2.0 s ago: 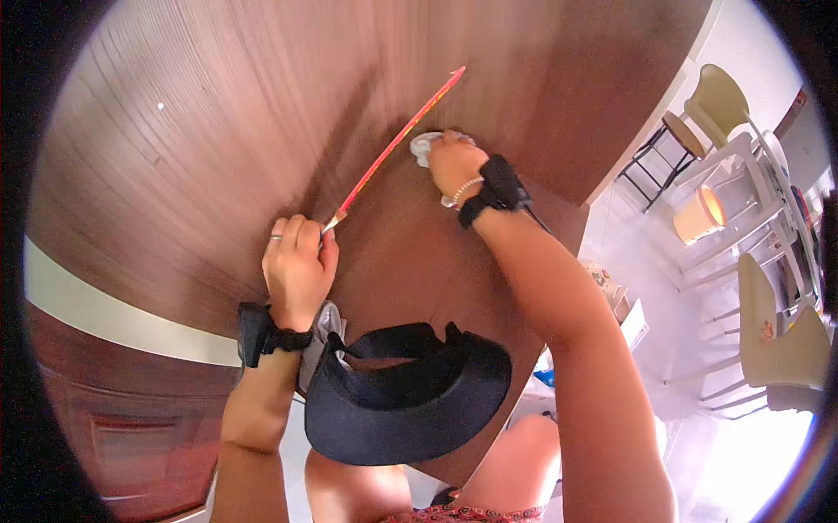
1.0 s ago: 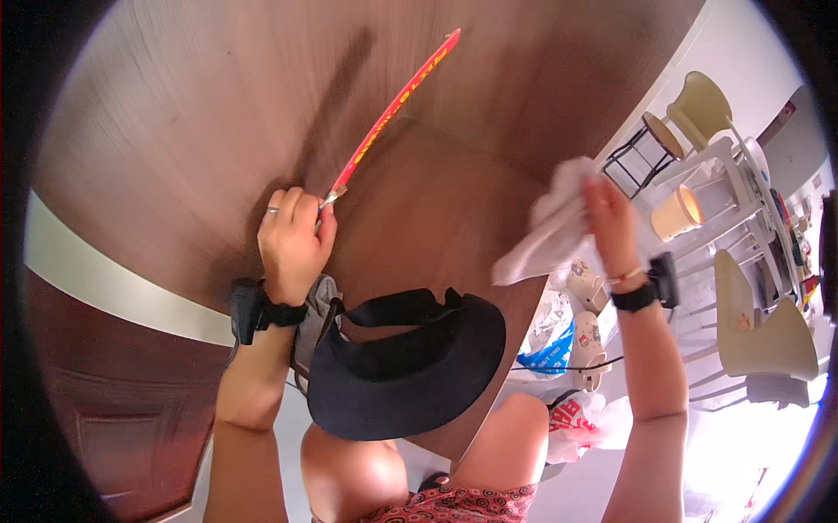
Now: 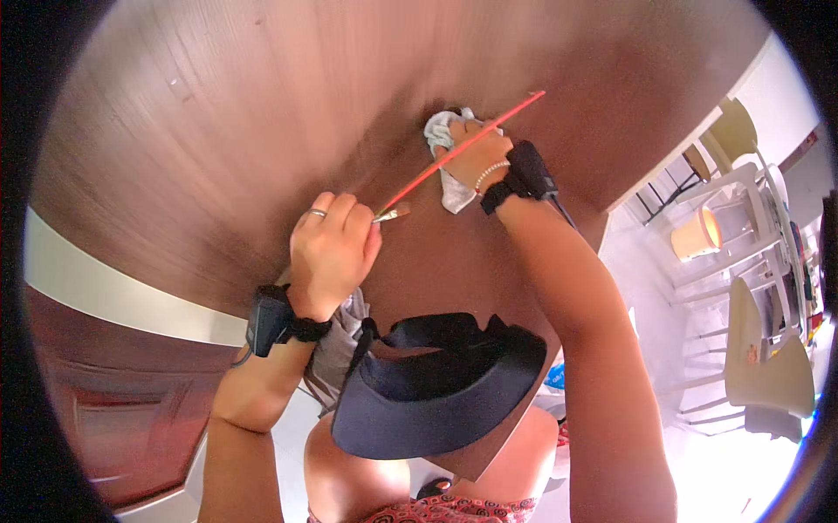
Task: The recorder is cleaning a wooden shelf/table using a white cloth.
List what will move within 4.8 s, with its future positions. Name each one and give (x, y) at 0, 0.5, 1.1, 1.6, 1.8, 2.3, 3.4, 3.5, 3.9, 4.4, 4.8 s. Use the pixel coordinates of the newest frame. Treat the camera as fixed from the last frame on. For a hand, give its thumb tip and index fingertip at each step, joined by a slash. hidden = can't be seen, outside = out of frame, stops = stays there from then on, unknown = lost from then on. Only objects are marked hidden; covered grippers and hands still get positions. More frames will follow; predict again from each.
white cleaning cloth: (448, 152) (617, 261) (602, 217) (537, 381) (584, 380) (520, 259) (548, 219) (570, 232) (629, 275) (549, 265) (470, 158)
long red and yellow packet: (458, 148) (451, 144) (453, 150) (442, 142) (447, 141) (439, 133) (447, 132) (444, 135) (445, 131) (426, 128) (415, 125)
small blue paintbrush: (389, 214) (381, 212) (371, 213) (368, 214) (367, 214) (363, 214) (390, 213) (387, 214) (383, 213) (350, 217) (345, 217)
left hand: (371, 224)/(364, 222) (369, 222)/(359, 221) (370, 219)/(359, 213) (358, 214)/(343, 214) (364, 212)/(351, 214) (363, 218)/(353, 219) (373, 225)/(364, 225) (369, 226)/(362, 226) (370, 226)/(360, 228) (357, 217)/(342, 220) (348, 217)/(338, 222)
right hand: (443, 150)/(462, 132) (621, 244)/(626, 250) (602, 225)/(607, 217) (554, 397)/(551, 368) (587, 374)/(579, 361) (499, 283)/(495, 239) (553, 213)/(563, 190) (576, 230)/(581, 209) (649, 262)/(638, 249) (539, 293)/(539, 247) (432, 175)/(432, 138)

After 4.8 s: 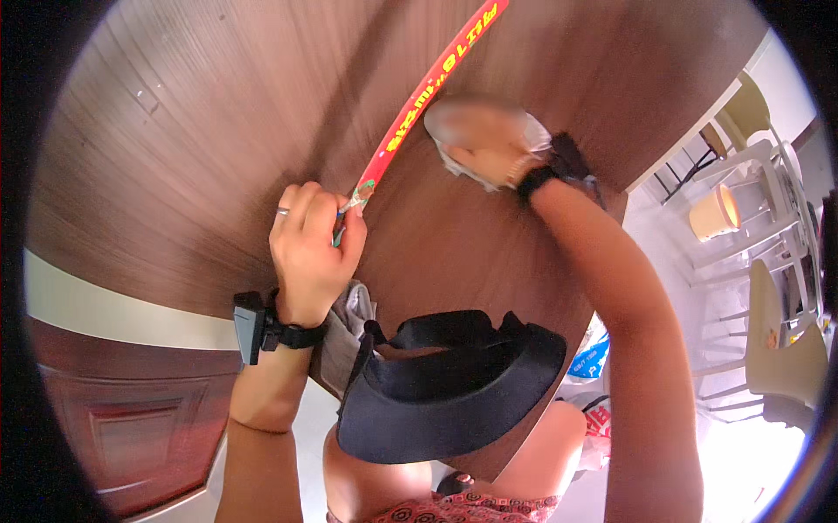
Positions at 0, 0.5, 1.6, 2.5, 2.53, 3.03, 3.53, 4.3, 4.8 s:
white cleaning cloth: (484, 137) (495, 240) (569, 294) (567, 290) (567, 289) (491, 348) (554, 310) (608, 317) (476, 395)
long red and yellow packet: (419, 101) (466, 132) (371, 222) stops
black sun visor: (452, 394) (452, 394) (451, 395) (505, 189) stops
crumpled gray cloth: (346, 327) (346, 327) (346, 327) (346, 327) (346, 327) (604, 286) (616, 181) (592, 163) (581, 162)
small blue paintbrush: (348, 207) (375, 211) (346, 337) (328, 301) (330, 308) (593, 238) (632, 140) (598, 128) (570, 218)
left hand: (351, 207)/(340, 212) (367, 213)/(359, 213) (368, 379)/(359, 327) (354, 342)/(321, 298) (351, 343)/(321, 306) (568, 276)/(552, 243) (616, 156)/(599, 147) (597, 171)/(568, 139) (564, 259)/(544, 214)
right hand: (445, 157)/(442, 119) (489, 309)/(458, 282) (550, 330)/(548, 289) (552, 320)/(547, 282) (553, 318)/(547, 280) (485, 386)/(470, 342) (542, 366)/(528, 349) (617, 283)/(617, 288) (486, 437)/(478, 399)

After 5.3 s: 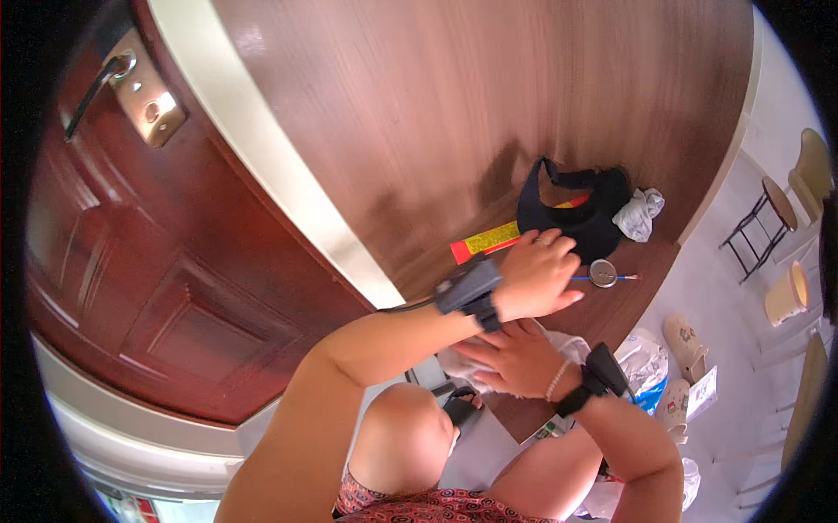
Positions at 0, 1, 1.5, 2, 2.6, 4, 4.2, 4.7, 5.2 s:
white cleaning cloth: (504, 358) (462, 202) (382, 109) (345, 143) (443, 165) outside (444, 9) outside (532, 140)
left hand: (578, 295)/(570, 264) (240, 212)/(241, 191) (313, 177)/(320, 165) (316, 184)/(319, 152) (325, 186)/(329, 147) (335, 187)/(340, 159) (341, 185)/(341, 157) (323, 184)/(335, 159) (327, 189)/(330, 163)
right hand: (482, 374)/(466, 344) (469, 167)/(456, 162) (372, 110)/(391, 68) (314, 167)/(324, 118) (424, 156)/(459, 133) outside outside outside (542, 106)/(560, 104)

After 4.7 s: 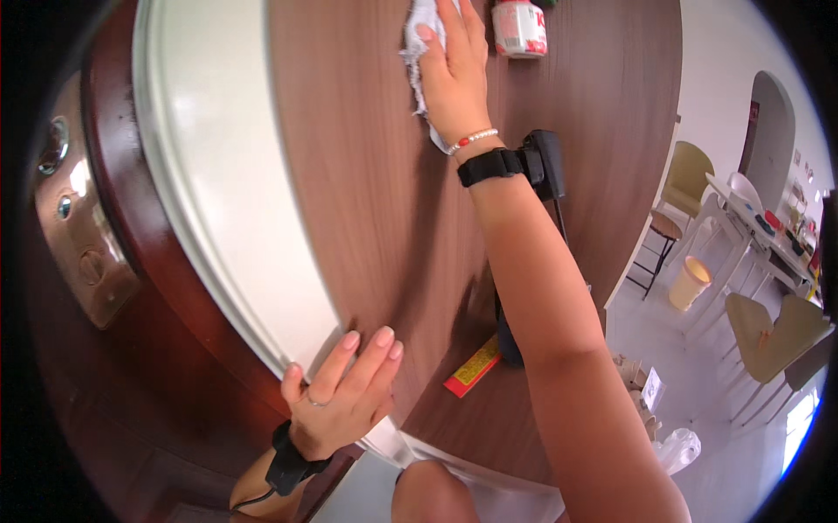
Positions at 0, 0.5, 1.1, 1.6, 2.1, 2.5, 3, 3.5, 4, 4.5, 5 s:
white cleaning cloth: (426, 50) (476, 264) (496, 182) (467, 288) (450, 333) (418, 389) (428, 434) (529, 433) (544, 440) (497, 395) (491, 387)
long red and yellow packet: (482, 361) (482, 361) (482, 361) (482, 361) (482, 361) (482, 361) (482, 361) (482, 361) (493, 359) (483, 347) (473, 334)
left hand: (376, 377)/(393, 351) (380, 380)/(372, 351) (391, 387)/(372, 355) (375, 376)/(369, 350) (383, 366)/(386, 348) (385, 357)/(390, 342) (367, 357)/(377, 346) (409, 397)/(414, 388) (468, 397)/(461, 392) (446, 383)/(444, 386) (437, 375)/(431, 370)
right hand: (419, 37)/outside (485, 233)/(493, 224) (496, 181)/(503, 160) (476, 271)/(468, 278) (458, 319)/(465, 316) (423, 380)/(438, 362) (426, 421)/(411, 408) (542, 452)/(521, 440) (544, 463)/(527, 446) (485, 416)/(470, 395) (475, 405)/(463, 384)

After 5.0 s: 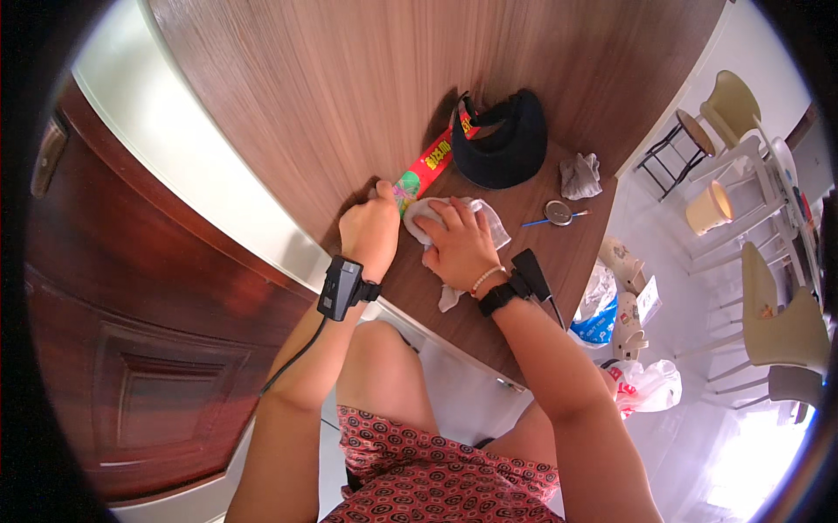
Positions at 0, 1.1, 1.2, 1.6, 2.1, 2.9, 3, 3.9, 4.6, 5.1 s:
white cleaning cloth: (454, 230) (460, 230) (473, 229) (470, 258) (535, 279) (543, 265) (542, 263) (540, 256) (552, 258) (587, 196)
long red and yellow packet: (436, 157) (465, 140) stops
black sun visor: (504, 144) (491, 143) (496, 140) (411, 205) (416, 216) stops
crumpled gray cloth: (580, 175) (580, 175) (580, 175) (580, 175) (580, 175) (580, 175) (580, 175) (580, 175) (595, 166) (531, 285)
small blue paintbrush: (555, 220) (555, 220) (555, 220) (555, 220) (555, 220) (564, 204) (568, 205) (486, 114) (516, 119) (516, 119)
small round metal lid: (558, 213) (558, 213) (558, 213) (558, 213) (558, 213) (553, 208) (554, 208) (487, 121) (503, 121) (503, 121)
left hand: (388, 205)/(382, 198) (449, 148)/(440, 163) (455, 143)/(448, 162) (347, 239)/(348, 264) (452, 212)/(443, 188) (536, 210)/(533, 207) (536, 208)/(533, 205) (504, 120)/(498, 120) (588, 177)/(583, 155) (519, 298)/(529, 276)
right hand: (433, 249)/(422, 221) (422, 247)/(417, 216) (436, 246)/(430, 216) (437, 284)/(430, 257) (541, 290)/(532, 284) (538, 268)/(529, 261) (539, 269)/(528, 260) (542, 269)/(530, 258) (540, 269)/(527, 246) (585, 192)/(594, 180)

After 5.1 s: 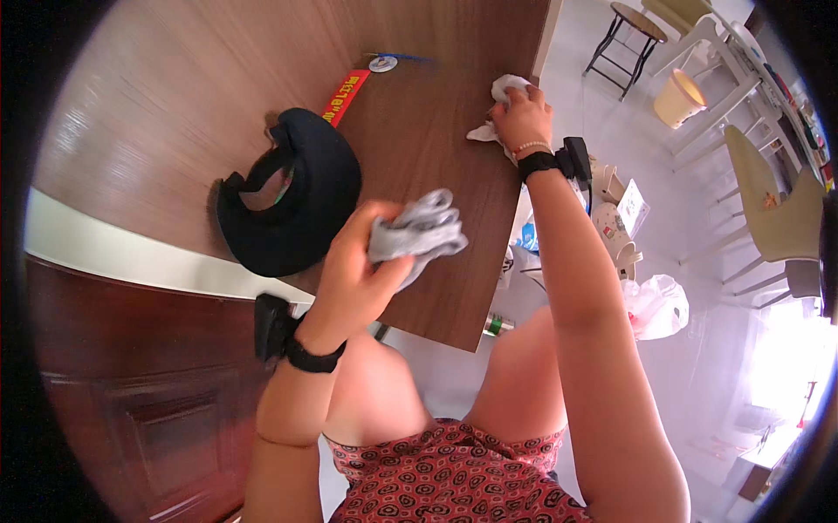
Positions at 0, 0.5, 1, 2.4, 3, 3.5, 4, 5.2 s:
white cleaning cloth: (505, 109) (490, 171) (474, 244) (454, 262) (479, 284) (464, 285) (473, 285) (481, 279)
crumpled gray cloth: (419, 233) (426, 322) (458, 368) (453, 350) (466, 334) (452, 336) (464, 336) (491, 334)
helmet holding a white and red plastic bag: (652, 309) (652, 309) (652, 309) (652, 309) (652, 309) (634, 323) (633, 324) (458, 37)
left hand: (405, 254)/(409, 224) (420, 326)/(419, 295) (463, 359)/(456, 343) (447, 320)/(446, 316) (452, 311)/(440, 317) (441, 311)/(426, 314) (458, 318)/(442, 316) (492, 334)/(477, 318)
right hand: (501, 105)/(509, 88) (494, 184)/(492, 157) (471, 275)/(471, 241) (479, 299)/(492, 241) (603, 372)/(613, 378) (604, 351)/(604, 350) (598, 358)/(598, 357) (513, 63)/(513, 73)

